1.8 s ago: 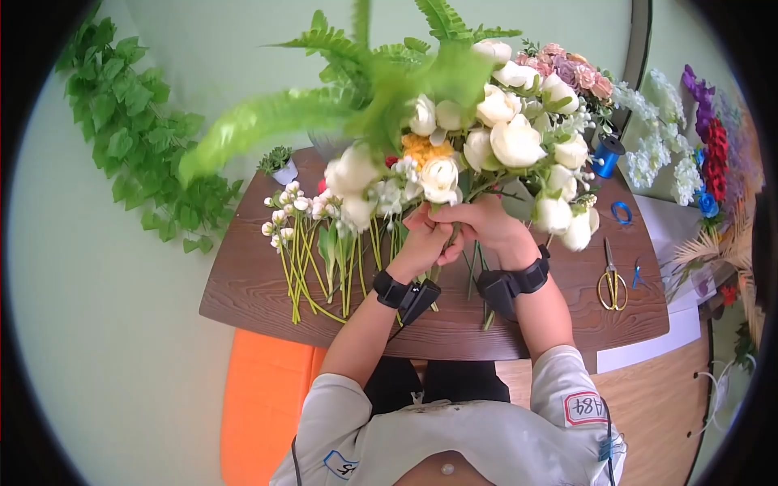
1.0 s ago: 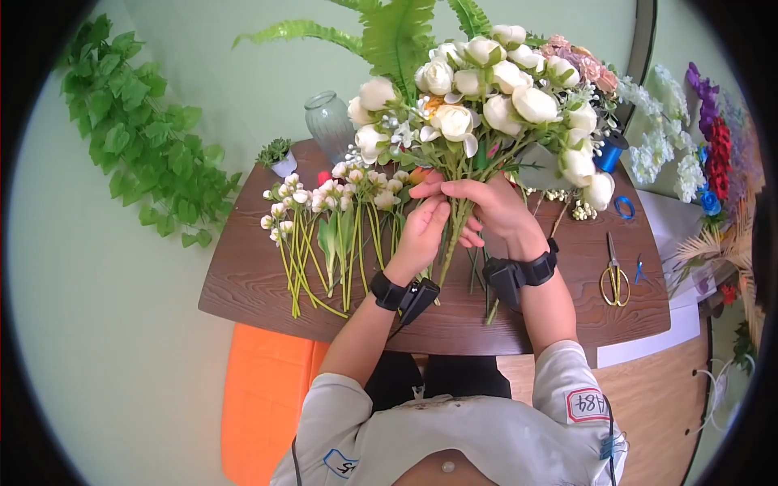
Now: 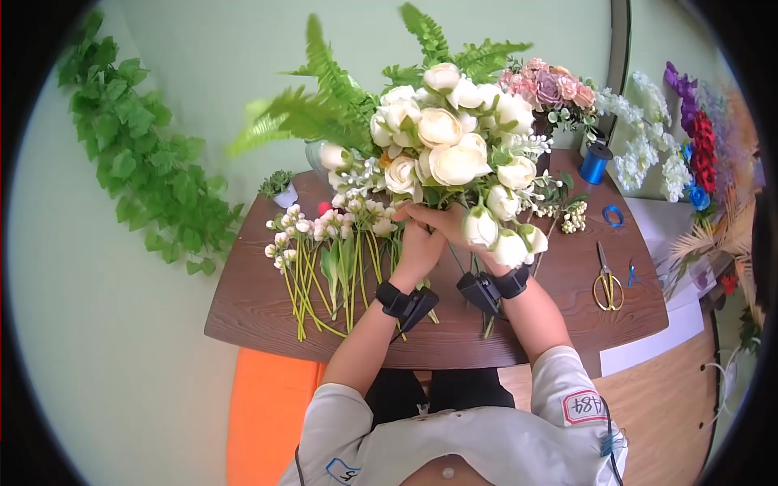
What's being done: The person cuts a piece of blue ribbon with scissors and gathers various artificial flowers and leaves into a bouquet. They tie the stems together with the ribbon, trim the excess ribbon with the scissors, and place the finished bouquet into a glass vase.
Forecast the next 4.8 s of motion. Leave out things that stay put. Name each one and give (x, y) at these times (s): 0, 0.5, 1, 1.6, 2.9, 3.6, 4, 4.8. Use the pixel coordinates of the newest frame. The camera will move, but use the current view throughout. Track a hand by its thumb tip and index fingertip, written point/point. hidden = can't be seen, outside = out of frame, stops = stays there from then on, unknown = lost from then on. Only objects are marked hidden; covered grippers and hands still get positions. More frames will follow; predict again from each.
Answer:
bouquet of white roses and ferns: (438, 146) (362, 132) (362, 134) (364, 130) (351, 130) (352, 126) (340, 127) (360, 117)
orange flower stem: hidden hidden hidden hidden hidden (477, 203) (475, 135) (352, 156)
left hand: (444, 217)/(443, 221) (398, 188)/(394, 180) (395, 192)/(391, 187) (393, 181)/(393, 179) (380, 176)/(384, 183) (377, 176)/(377, 189) (376, 169)/(370, 189) (374, 171)/(384, 176)
right hand: (430, 216)/(424, 215) (368, 193)/(363, 186) (378, 194)/(370, 182) (520, 250)/(526, 247) (488, 228)/(489, 227) (471, 203)/(472, 200) (469, 167)/(476, 158) (370, 195)/(375, 183)

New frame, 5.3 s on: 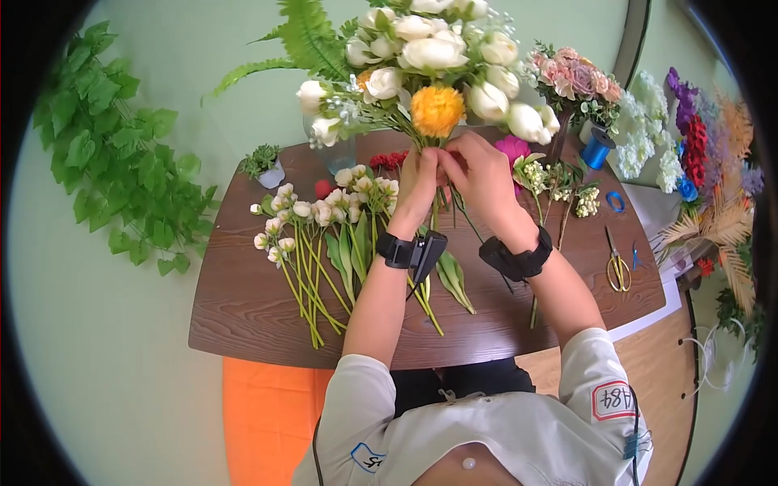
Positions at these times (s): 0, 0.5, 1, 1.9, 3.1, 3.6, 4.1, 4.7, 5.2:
bouquet of white roses and ferns: (419, 70) (429, 71) (436, 78) (461, 94) (468, 92) (471, 76) (459, 82) (388, 81) (371, 83)
orange flower stem: (436, 117) (422, 105) (414, 115) (435, 140) (448, 141) (447, 120) (422, 114) (347, 93) (322, 96)
left hand: (421, 143)/(440, 155) (426, 151)/(447, 160) (413, 143)/(444, 175) (483, 181)/(476, 175) (459, 169)/(452, 160) (472, 166)/(461, 156) (457, 157)/(455, 173) (416, 138)/(406, 171) (402, 136)/(394, 166)
right hand: (438, 156)/(447, 151) (432, 151)/(446, 154) (434, 164)/(450, 174) (475, 159)/(465, 142) (445, 163)/(438, 149) (445, 159)/(445, 162) (467, 159)/(461, 145) (506, 220)/(505, 222) (515, 205)/(515, 205)

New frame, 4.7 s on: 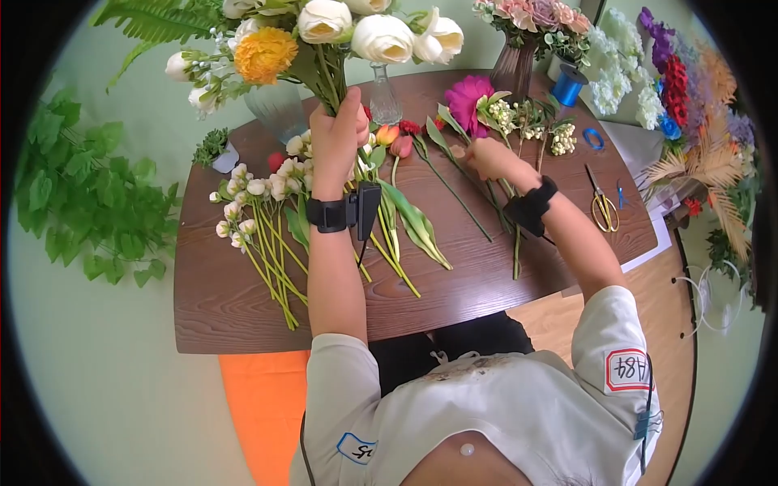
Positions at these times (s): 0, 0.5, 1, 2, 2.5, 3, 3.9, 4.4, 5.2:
bouquet of white roses and ferns: (310, 34) (291, 40) (294, 38) (331, 14) (333, 8) (342, 9) (352, 13) (383, 39) (395, 38)
orange flower stem: (266, 57) (239, 66) (266, 46) (307, 40) (308, 50) (323, 51) (313, 65) (354, 102) (372, 103)
yellow flower stem: hidden hidden (508, 63) (338, 23) (348, 21) (353, 15) (339, 30) (386, 85) (405, 78)
left hand: (351, 88)/(345, 126) (334, 88)/(331, 123) (332, 87)/(335, 118) (356, 94)/(369, 106) (363, 89)/(372, 104) (366, 89)/(379, 104) (376, 94)/(391, 110) (408, 123)/(404, 111) (411, 116)/(404, 123)
right hand: (474, 165)/(474, 167) (483, 148)/(483, 148) (453, 121)/(454, 119) (371, 121)/(373, 117) (376, 116)/(377, 112) (376, 104)/(379, 107) (383, 90)/(391, 96) (390, 92)/(385, 78) (417, 88)/(400, 83)

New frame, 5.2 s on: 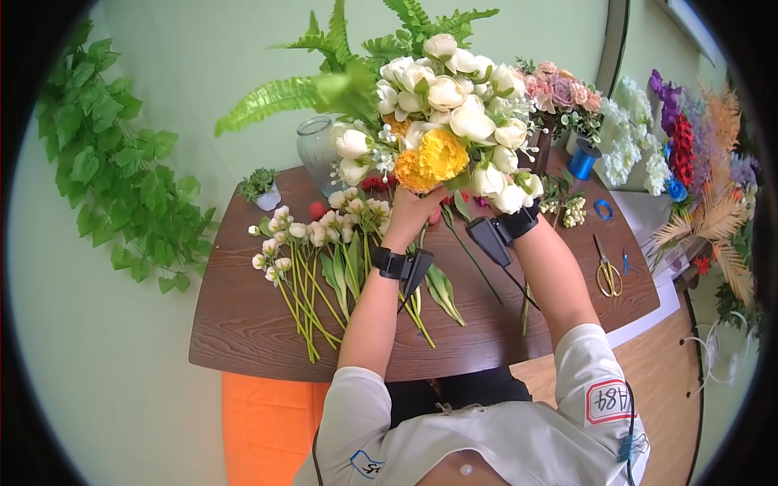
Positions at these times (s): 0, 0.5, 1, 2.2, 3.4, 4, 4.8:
bouquet of white roses and ferns: (438, 119) (431, 121) (423, 137) (402, 130) (359, 122) (367, 120) (408, 115)
orange flower stem: (413, 174) (389, 166) (384, 181) hidden hidden hidden hidden
yellow flower stem: (442, 156) (415, 154) (407, 178) (366, 163) (307, 155) (315, 152) (352, 126)
piece of blue ribbon: (603, 209) (603, 209) (603, 209) (603, 209) (602, 206) (599, 202) (459, 152)
left hand: (445, 189)/(438, 194) (441, 189)/(439, 183) (427, 193)/(424, 187) (425, 207)/(416, 189) (393, 184)/(393, 196) (395, 184)/(398, 189) (444, 181)/(439, 198)
right hand: (451, 164)/(437, 158) (447, 164)/(435, 165) (425, 171)/(413, 171) (433, 193)/(425, 184) (605, 220)/(603, 213) (606, 190)/(607, 191) (466, 156)/(469, 152)

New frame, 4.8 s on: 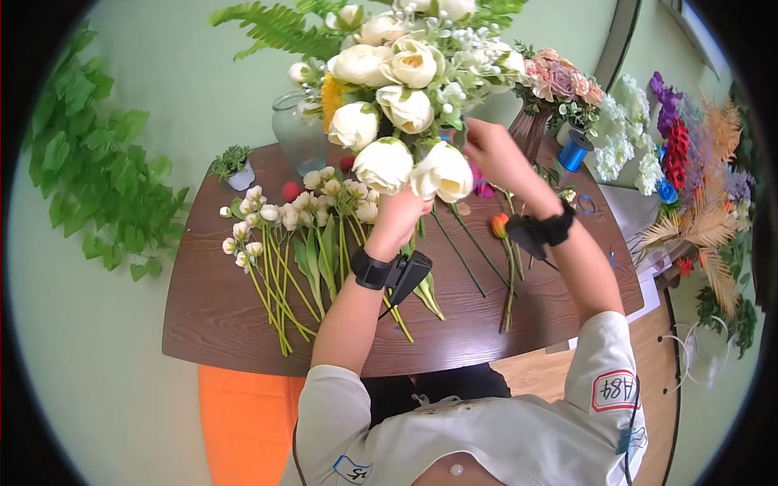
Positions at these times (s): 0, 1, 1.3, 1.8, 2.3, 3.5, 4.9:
bouquet of white roses and ferns: (395, 91) (416, 80) (421, 77) (449, 85) (458, 88) (438, 78) (437, 86)
orange flower stem: hidden (355, 96) (365, 97) (395, 97) (423, 102) hidden (368, 106)
yellow flower stem: (331, 101) (366, 67) (385, 70) (435, 82) (469, 97) hidden (384, 78)
piece of blue ribbon: (451, 135) (381, 154) (386, 155) (389, 152) (396, 158) (427, 156) hidden
left hand: (430, 166)/(425, 185) (438, 154)/(431, 157) (437, 155)/(429, 161) (449, 176)/(421, 160) (448, 179)/(409, 152) (444, 155)/(443, 164) (443, 163)/(441, 176)
right hand: (457, 139)/(460, 136) (443, 136)/(444, 138) (454, 144)/(459, 138) (410, 181)/(407, 170) (426, 182)/(422, 167) (452, 151)/(450, 160) (453, 152)/(446, 164)

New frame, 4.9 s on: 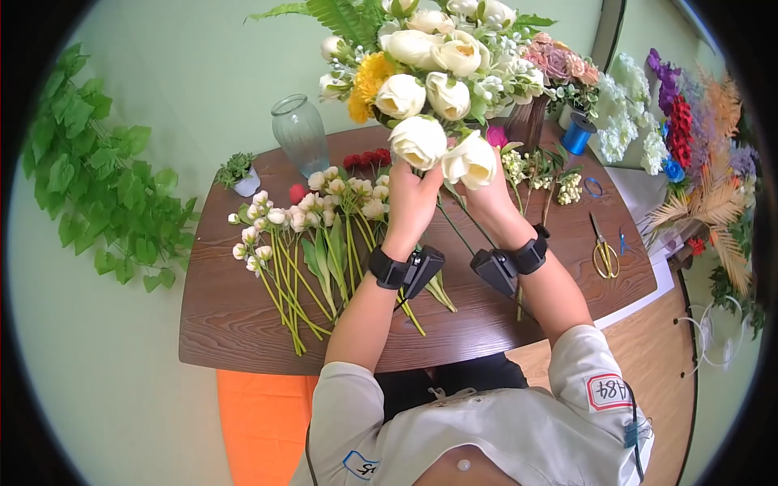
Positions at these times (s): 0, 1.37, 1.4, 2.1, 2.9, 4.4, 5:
bouquet of white roses and ferns: (428, 79) (437, 80) (439, 79) (457, 91) (444, 85) (429, 87) (442, 91)
orange flower stem: (361, 104) (373, 95) (374, 95) (375, 102) (366, 108) (343, 106) (362, 104)
yellow flower stem: (374, 75) (392, 69) (394, 69) (404, 79) (403, 88) (371, 78) (402, 81)
piece of blue ribbon: hidden (437, 165) (437, 165) (431, 172) stops
left hand: (440, 155)/(439, 168) (446, 158)/(440, 163) (447, 157)/(440, 161) (455, 176)/(443, 161) (445, 168)/(437, 155) stops
right hand: (449, 143)/(444, 156) (460, 157)/(463, 161) (458, 159)/(462, 162) (477, 144)/(464, 137) (465, 168)/(463, 159) (442, 186)/(449, 175) (451, 183)/(449, 170)

